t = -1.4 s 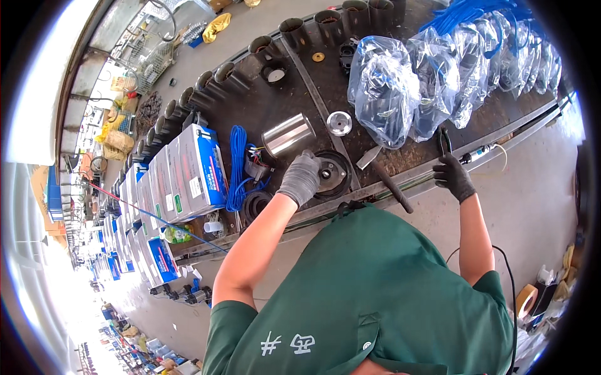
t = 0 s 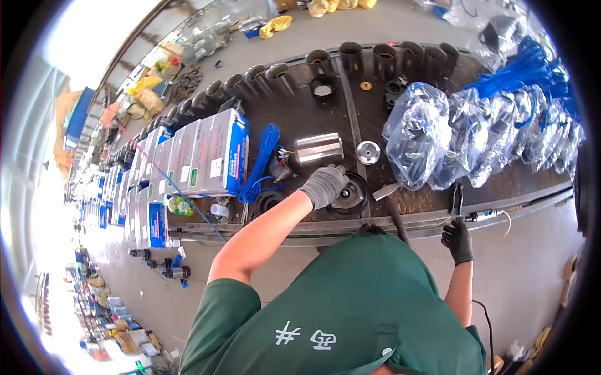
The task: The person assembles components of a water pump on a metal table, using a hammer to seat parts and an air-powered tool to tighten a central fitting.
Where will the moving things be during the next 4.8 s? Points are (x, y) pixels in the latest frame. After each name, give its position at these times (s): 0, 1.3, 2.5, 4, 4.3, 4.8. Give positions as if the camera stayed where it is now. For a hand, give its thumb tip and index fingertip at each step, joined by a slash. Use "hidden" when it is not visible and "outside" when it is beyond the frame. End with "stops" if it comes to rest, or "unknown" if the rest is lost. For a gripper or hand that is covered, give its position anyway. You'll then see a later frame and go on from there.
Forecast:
left hand: (337, 187)/(338, 183) (332, 207)/(333, 195) (385, 275)/(403, 278) (435, 328)/(446, 318) (416, 330)/(427, 320) (349, 310)/(360, 298)
right hand: (461, 218)/(451, 222) (332, 220)/(326, 210) (392, 264)/(390, 262) (456, 308)/(447, 305) (435, 303)/(430, 300) (375, 305)/(373, 301)

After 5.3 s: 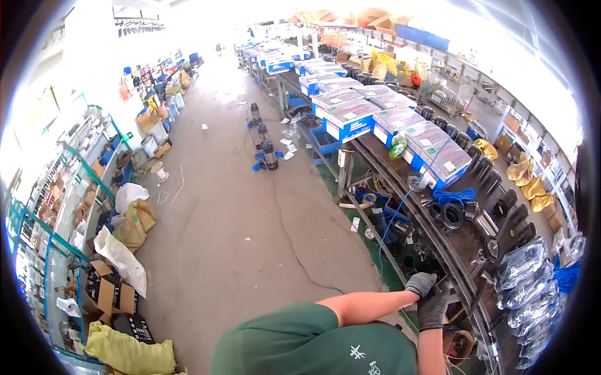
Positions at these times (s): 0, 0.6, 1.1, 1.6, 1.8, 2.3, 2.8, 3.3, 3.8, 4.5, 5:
grey work gloves: hidden hidden hidden (388, 255) (424, 279) (442, 290) (487, 305) stops
left hand: (432, 280)/(429, 280) (415, 256)/(414, 254) (422, 271)/(427, 269) (403, 238)/(399, 241) (434, 259)/(433, 257) (436, 298)/(447, 296) (427, 297)/(423, 301) (442, 305)/(438, 307) (443, 322)/(439, 324) (419, 327)/(420, 327) (474, 323)/(475, 327)
right hand: (442, 281)/(432, 274) (405, 278)/(401, 261) (410, 281)/(414, 273) (441, 283)/(440, 271) (447, 269)/(433, 265) (452, 288)/(448, 287) (483, 361)/(485, 364) outside outside/(404, 374) outside outside

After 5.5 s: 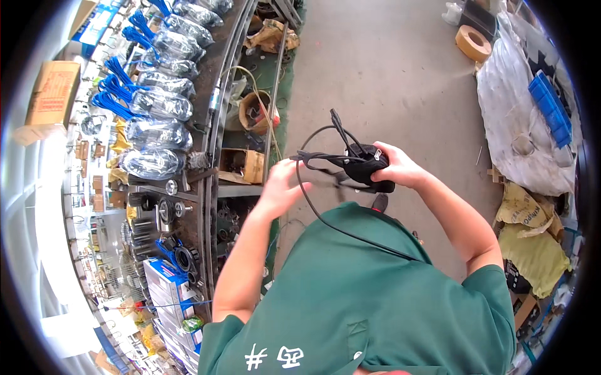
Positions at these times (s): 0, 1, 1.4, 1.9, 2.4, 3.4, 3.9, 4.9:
black zip pouch with strap and cables: (367, 166) (486, 132) (513, 120) (510, 114) (518, 102) (529, 103) (528, 99) (536, 101)
left hand: (307, 185)/(302, 160) (472, 108)/(469, 96) (497, 69)/(499, 65) (488, 83)/(492, 84) (512, 104)/(516, 92) (523, 113)/(525, 94) (524, 104)/(528, 86) (528, 108)/(535, 92)
right hand: (377, 178)/(371, 157) (487, 144)/(489, 133) (507, 140)/(510, 133) (510, 123)/(512, 119) (522, 111)/(520, 99) (536, 123)/(538, 120) (537, 123)/(538, 121) (544, 105)/(540, 96)

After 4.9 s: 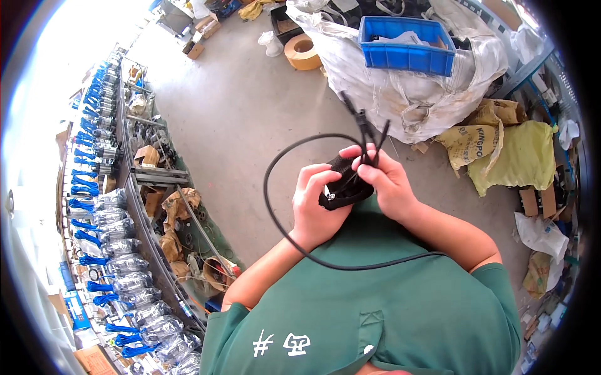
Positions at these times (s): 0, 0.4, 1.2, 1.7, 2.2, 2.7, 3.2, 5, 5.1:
black zip pouch with strap and cables: (347, 183) (348, 182) (342, 182) (339, 183) (340, 180) (338, 181) (337, 189) (419, 165) (424, 165)
left hand: (346, 197)/(336, 177) (340, 207)/(331, 202) (337, 214)/(331, 186) (336, 222)/(322, 196) (330, 232)/(323, 199) (331, 223)/(321, 200) (325, 223)/(307, 209) (357, 177)/(355, 169) (359, 179)/(357, 172)
right hand: (362, 168)/(350, 160) (385, 174)/(376, 168) (376, 178)/(371, 165) (366, 212)/(366, 202) (336, 231)/(337, 222) (343, 237)/(346, 219) (360, 208)/(356, 205) (442, 176)/(441, 160) (448, 178)/(448, 162)

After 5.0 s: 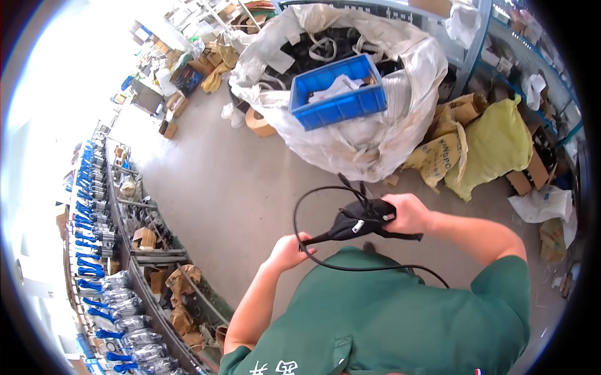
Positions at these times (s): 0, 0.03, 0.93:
black zip pouch with strap and cables: (362, 219) (368, 217) (353, 8)
left hand: (308, 245)/(305, 238) (311, 246)/(308, 240) (275, 155)/(273, 143)
right hand: (384, 225)/(381, 209) (392, 224)/(389, 208) (382, 5)/outside

